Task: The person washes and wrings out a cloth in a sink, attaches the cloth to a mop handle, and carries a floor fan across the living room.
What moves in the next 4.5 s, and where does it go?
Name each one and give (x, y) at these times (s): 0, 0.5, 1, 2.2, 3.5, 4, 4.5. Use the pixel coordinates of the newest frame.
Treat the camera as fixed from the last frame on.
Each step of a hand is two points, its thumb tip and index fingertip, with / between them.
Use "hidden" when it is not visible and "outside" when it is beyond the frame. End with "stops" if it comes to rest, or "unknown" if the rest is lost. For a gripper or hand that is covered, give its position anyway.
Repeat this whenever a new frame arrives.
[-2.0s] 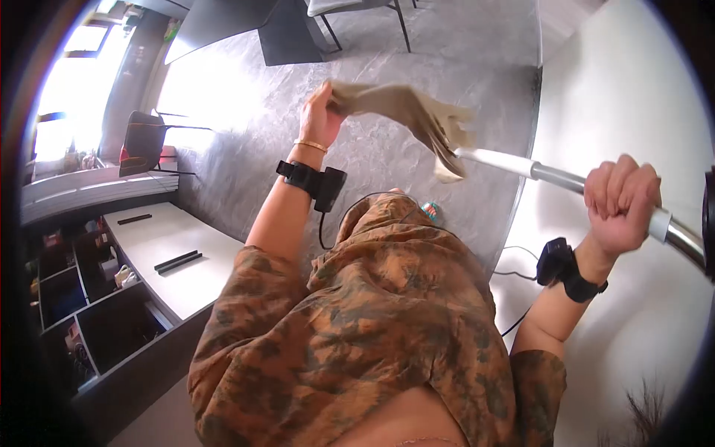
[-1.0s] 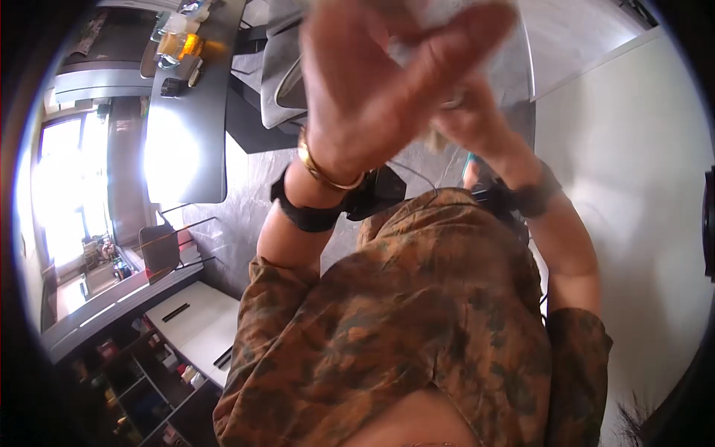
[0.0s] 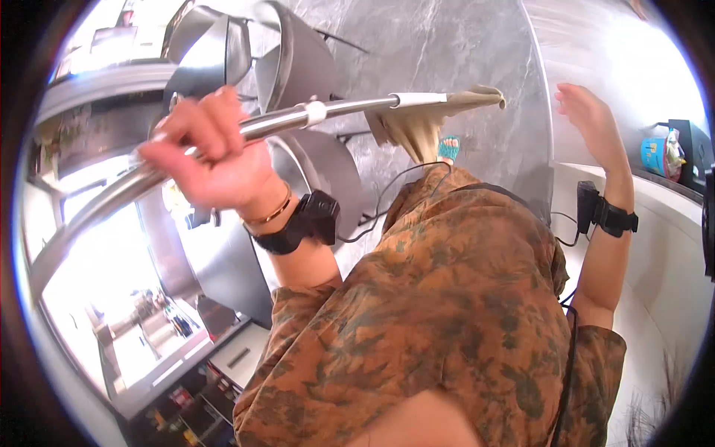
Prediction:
metal-handled mop with khaki cloth: (315, 113) (378, 36) outside hidden hidden hidden hidden
left hand: (146, 143)/(206, 141) outside outside unknown
right hand: (564, 101)/(559, 89) (585, 33)/(581, 30) unknown

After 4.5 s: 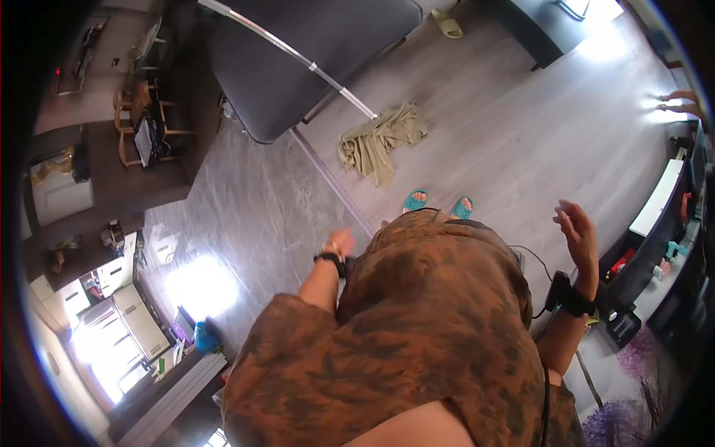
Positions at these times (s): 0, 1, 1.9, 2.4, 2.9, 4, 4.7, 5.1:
metal floor fan: (574, 7) (574, 7) (574, 7) (574, 7) (574, 7) outside stops
left hand: (347, 229)/(351, 238) (460, 134)/(456, 137) (597, 32)/(593, 33) (577, 57)/(574, 59) (587, 1)/(586, 3) (593, 19)/(592, 23) (608, 55)/(603, 56) (584, 6)/(584, 14)
right hand: (563, 213)/(562, 204) (596, 174)/(593, 170) (668, 97)/(664, 96) unknown

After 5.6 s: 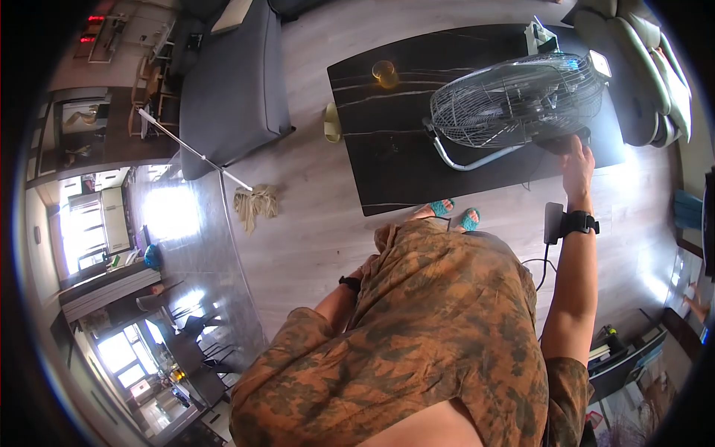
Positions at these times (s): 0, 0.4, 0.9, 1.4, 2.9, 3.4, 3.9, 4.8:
metal floor fan: (516, 103) (517, 102) (517, 102) (516, 101) (515, 110) (524, 135) (538, 143) (537, 137)
left hand: (387, 253)/(382, 261) (359, 216)/(353, 222) (413, 224)/(408, 222) (413, 191)/(410, 196) (373, 247)/(376, 253) (401, 205)/(403, 216) (436, 179)/(433, 194) (431, 189)/(427, 200)
right hand: (577, 133)/(577, 149) (577, 134)/(576, 149) (577, 133)/(577, 149) (579, 134)/(576, 147) (575, 151)/(573, 150) (595, 166)/(593, 162) (604, 171)/(603, 163) (604, 168)/(598, 166)

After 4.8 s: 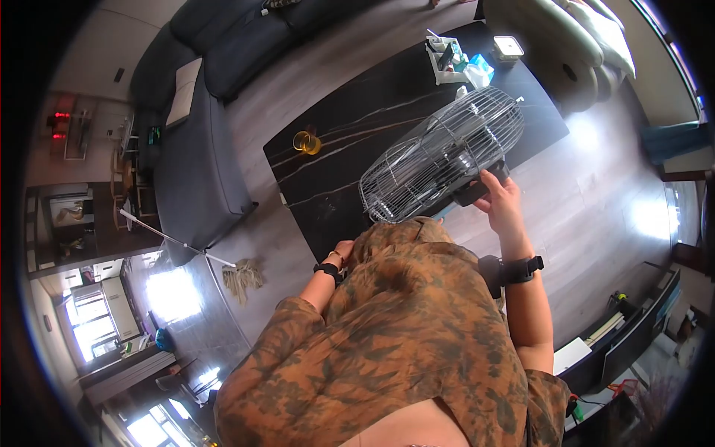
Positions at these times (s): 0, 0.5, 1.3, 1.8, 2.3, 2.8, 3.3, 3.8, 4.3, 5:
metal floor fan: (444, 158) (438, 157) (437, 157) (438, 156) (435, 159) (429, 168) (432, 169) (439, 167) (436, 170) (522, 186)
left hand: (358, 239)/(359, 249) (363, 257)/(363, 251) (358, 261)/(355, 250) (358, 250)/(358, 251) (354, 242)/(361, 256) (341, 260)/(337, 261) (359, 269)/(352, 288) (356, 259)/(351, 263) (370, 280)/(363, 283) (381, 230)/(384, 234)
right hand: (485, 172)/(482, 172) (485, 170)/(481, 171) (485, 167)/(479, 171) (486, 168)/(481, 173) (484, 169)/(481, 172) (481, 171)/(479, 171) (483, 172)/(481, 176) (485, 173)/(482, 176) (483, 176)/(481, 179) (521, 223)/(519, 215)

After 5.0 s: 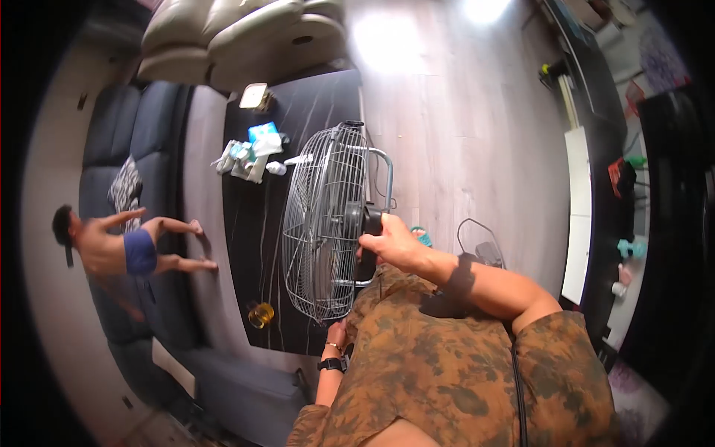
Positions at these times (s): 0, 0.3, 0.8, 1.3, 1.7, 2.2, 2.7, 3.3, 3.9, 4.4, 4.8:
metal floor fan: (328, 221) (425, 161) (501, 133) (482, 164) (477, 165) (471, 160) (482, 166) (480, 167) (485, 160) (484, 149) (483, 140)
left hand: (346, 316)/(351, 314) (350, 308)/(356, 309) (394, 249)/(399, 256) (374, 247)/(378, 254) (373, 262)/(380, 265) (363, 239)/(369, 243) (373, 254)/(372, 254) (370, 247)/(371, 248) (364, 251)/(365, 252) (342, 235)/(343, 235) (351, 232)/(349, 232)
right hand: (362, 239)/(357, 234) (456, 182)/(450, 182) (536, 150)/(531, 152) (521, 166)/(517, 168) (509, 172)/(516, 173) (502, 165)/(506, 171) (506, 175)/(516, 182) (505, 177)/(516, 182) (504, 168)/(513, 171) (510, 159)/(518, 163) (507, 151)/(512, 155)

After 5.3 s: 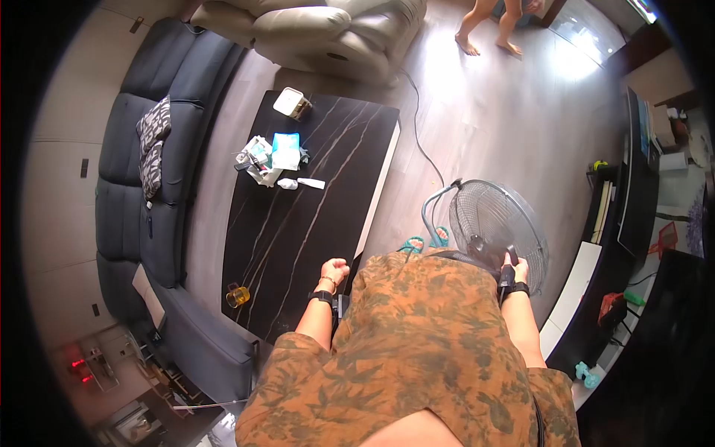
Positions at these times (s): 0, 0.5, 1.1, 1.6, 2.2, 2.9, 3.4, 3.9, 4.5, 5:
metal floor fan: (497, 236) (514, 222) (526, 162) (527, 97) (517, 58) (520, 46) (523, 55) (532, 66) (507, 36) (495, 15)
left hand: (348, 270)/(346, 264) (360, 249)/(359, 246) (329, 169)/(330, 171) (357, 142)/(358, 145) (403, 65)/(402, 69) (389, 67)/(389, 73) (396, 89)/(398, 91) (412, 4)/(410, 8) (393, 17)/(393, 20) outside
right hand: (507, 255)/(513, 258) (521, 239)/(525, 245) (545, 186)/(543, 193) (544, 114)/(544, 122) (528, 63)/(534, 74) (535, 52)/(542, 65) (538, 67)/(544, 74) (543, 78)/(547, 86) (526, 42)/(530, 48) (515, 19)/(518, 22)

